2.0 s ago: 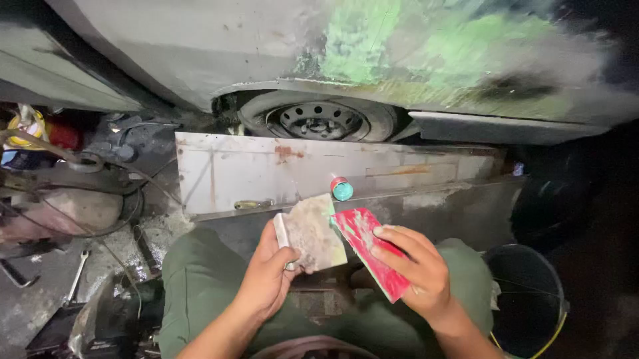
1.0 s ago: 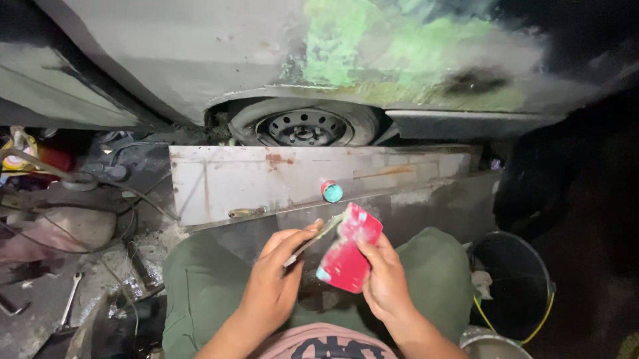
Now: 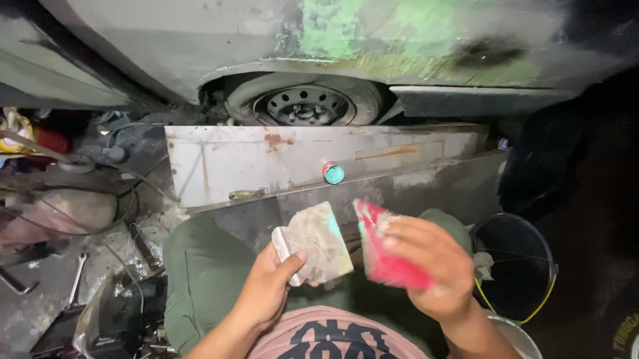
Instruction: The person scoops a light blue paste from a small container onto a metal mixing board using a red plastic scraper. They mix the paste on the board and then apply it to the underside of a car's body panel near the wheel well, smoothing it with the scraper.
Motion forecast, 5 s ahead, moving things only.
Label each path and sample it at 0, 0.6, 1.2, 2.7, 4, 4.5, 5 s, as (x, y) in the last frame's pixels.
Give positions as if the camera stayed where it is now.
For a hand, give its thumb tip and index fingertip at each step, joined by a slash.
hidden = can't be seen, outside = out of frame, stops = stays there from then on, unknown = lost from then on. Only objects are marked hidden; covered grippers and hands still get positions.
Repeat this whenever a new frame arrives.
metal mixing board: (313, 245) (301, 243) (337, 246) (330, 249) (320, 250) (321, 275) (341, 259)
red plastic scraper: (389, 249) (381, 259) (360, 224) (386, 244) (396, 248) (384, 272) (374, 242)
left hand: (305, 253)/(307, 238) (287, 258)/(288, 234) (286, 270)/(335, 248) (292, 271)/(333, 242) (309, 259)/(313, 250) (308, 282)/(316, 261) (284, 293)/(340, 254)
right hand: (407, 268)/(386, 246) (389, 284)/(380, 260) (366, 229)/(360, 217) (393, 247)/(390, 234) (403, 273)/(387, 250) (402, 295)/(381, 283) (380, 245)/(374, 231)

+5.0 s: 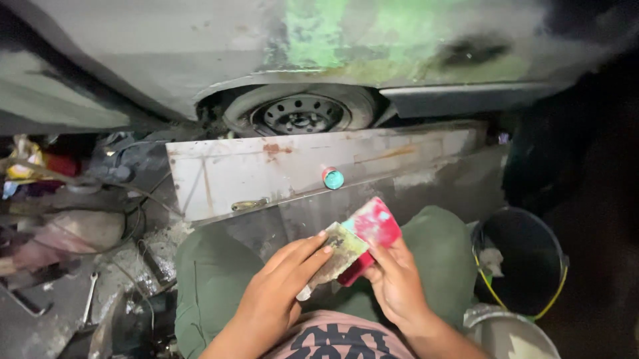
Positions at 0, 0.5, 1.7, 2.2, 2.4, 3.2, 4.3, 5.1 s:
metal mixing board: (330, 256) (331, 248) (315, 283) (323, 292) (326, 285) (280, 242) (292, 233) (313, 288)
red plastic scraper: (367, 239) (364, 242) (367, 274) (373, 281) (377, 283) (391, 254) (391, 253) (356, 276)
left hand: (278, 293)/(328, 251) (286, 265)/(331, 246) (304, 281)/(311, 262) (309, 286)/(318, 262) (312, 283)/(319, 259) (268, 261)/(267, 236) (279, 247)/(282, 235) (301, 278)/(312, 256)
right hand: (372, 241)/(368, 229) (369, 242)/(363, 225) (382, 298)/(363, 287) (384, 313)/(370, 293) (388, 322)/(378, 297) (398, 264)/(398, 262) (403, 256)/(388, 253) (367, 298)/(351, 288)

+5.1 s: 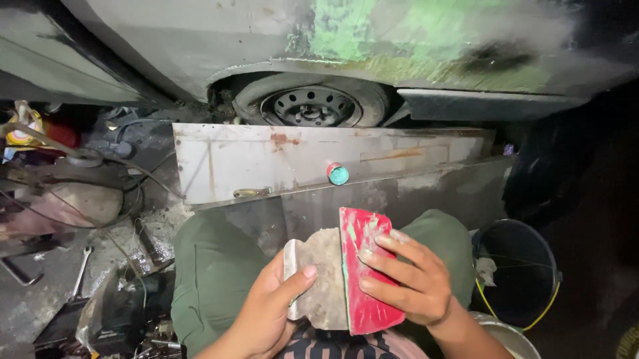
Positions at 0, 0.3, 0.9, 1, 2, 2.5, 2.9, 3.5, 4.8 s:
metal mixing board: (326, 279) (328, 283) (347, 248) (353, 247) (314, 227) (329, 276) (306, 255) (350, 247) (328, 270)
red plastic scraper: (371, 271) (382, 284) (375, 248) (374, 242) (401, 251) (378, 259) (384, 281) (378, 240) (380, 275)
left hand: (316, 268)/(325, 248) (314, 272)/(322, 251) (297, 262)/(339, 245) (294, 264)/(349, 247) (302, 240)/(311, 225) (319, 272)/(326, 256) (285, 255)/(288, 230) (310, 273)/(348, 248) (316, 264)/(323, 249)
right hand: (383, 294)/(366, 282) (392, 311)/(381, 294) (387, 249)/(380, 233) (384, 245)/(374, 230) (417, 253)/(410, 239) (389, 288)/(369, 268) (382, 313)/(380, 284) (387, 241)/(383, 233) (395, 300)/(377, 282)

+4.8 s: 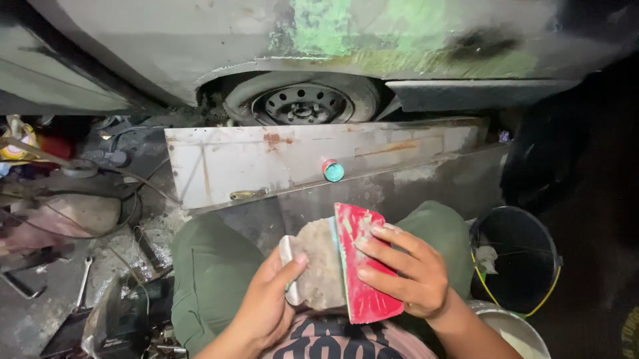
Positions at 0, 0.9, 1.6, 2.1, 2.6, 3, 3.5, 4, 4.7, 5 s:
metal mixing board: (319, 263) (296, 239) (337, 227) (313, 240) (322, 280) (291, 242) (343, 244) (330, 224) (316, 258) (312, 267)
red plastic scraper: (367, 264) (391, 241) (362, 250) (417, 244) (372, 271) (384, 260) (361, 240) (366, 238) (361, 247) (370, 266)
left hand: (306, 258)/(314, 243) (271, 266)/(272, 230) (300, 244)/(333, 237) (291, 239)/(298, 223) (305, 272)/(316, 252) (266, 262)/(269, 237) (304, 264)/(340, 247) (280, 253)/(327, 228) (300, 256)/(311, 236) (291, 265)/(298, 245)
right hand: (382, 288)/(365, 271) (403, 246)/(391, 247) (377, 244)/(366, 224) (424, 254)/(415, 238) (390, 297)/(365, 282) (389, 270)/(388, 261) (370, 237)/(361, 227) (381, 235)/(374, 218) (377, 270)/(353, 258) (387, 290)/(362, 279)

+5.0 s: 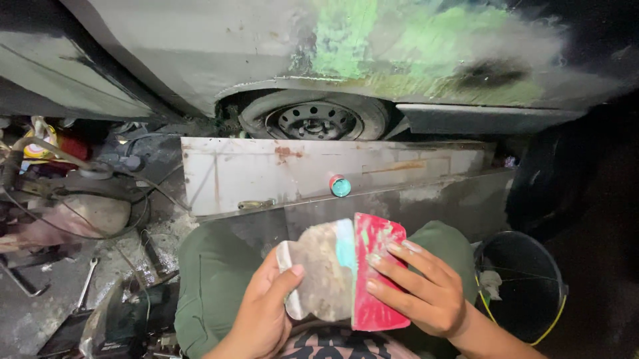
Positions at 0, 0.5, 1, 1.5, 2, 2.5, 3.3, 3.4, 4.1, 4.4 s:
metal mixing board: (321, 271) (339, 238) (338, 234) (311, 244) (325, 277) (309, 246) (319, 244) (317, 243) (309, 256) (316, 245)
red plastic scraper: (379, 272) (366, 246) (366, 241) (426, 240) (379, 271) (381, 256) (417, 262) (444, 260) (386, 282) (386, 253)
left hand: (301, 269)/(309, 249) (292, 260)/(332, 243) (292, 263)/(335, 241) (296, 249)/(300, 238) (315, 273)/(318, 253) (290, 267)/(291, 241) (305, 258)/(315, 243) (302, 251)/(304, 239) (290, 260)/(294, 233) (302, 266)/(310, 238)
right hand: (395, 296)/(371, 285) (375, 247)/(370, 230) (375, 238)/(367, 226) (436, 248)/(424, 245) (397, 300)/(371, 280) (392, 261)/(388, 255) (436, 265)/(425, 248) (457, 270)/(443, 256) (408, 313)/(380, 288) (398, 257)/(393, 249)

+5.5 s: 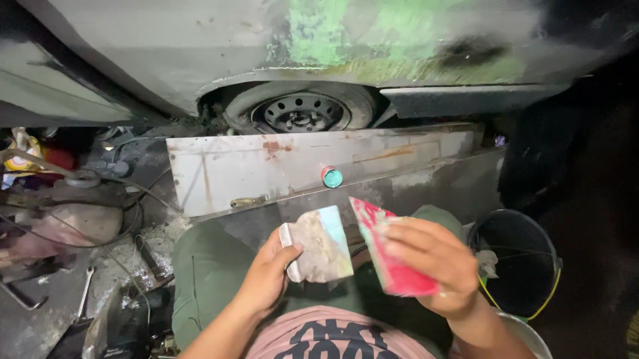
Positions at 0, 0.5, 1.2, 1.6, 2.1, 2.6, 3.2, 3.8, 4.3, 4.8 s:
metal mixing board: (318, 245) (310, 250) (307, 221) (297, 216) (300, 242) (263, 219) (312, 222) (294, 227) (299, 248) (284, 224)
red plastic scraper: (393, 249) (373, 260) (337, 223) (344, 220) (344, 231) (362, 241) (349, 225) (394, 210) (342, 240) (374, 236)
left hand: (299, 244)/(305, 230) (288, 251)/(291, 229) (281, 250)/(308, 219) (276, 252)/(302, 219) (285, 243)/(292, 224) (242, 236)/(241, 210) (279, 253)/(312, 231) (278, 233)/(278, 212) (282, 240)/(291, 218) (264, 245)/(266, 217)
right hand: (404, 289)/(387, 248) (388, 281)/(364, 270) (347, 221)/(343, 213) (357, 218)/(352, 209) (355, 247)/(336, 233) (365, 248)/(358, 235) (357, 223)/(351, 214) (397, 221)/(400, 204) (362, 260)/(331, 248) (382, 245)/(377, 237)

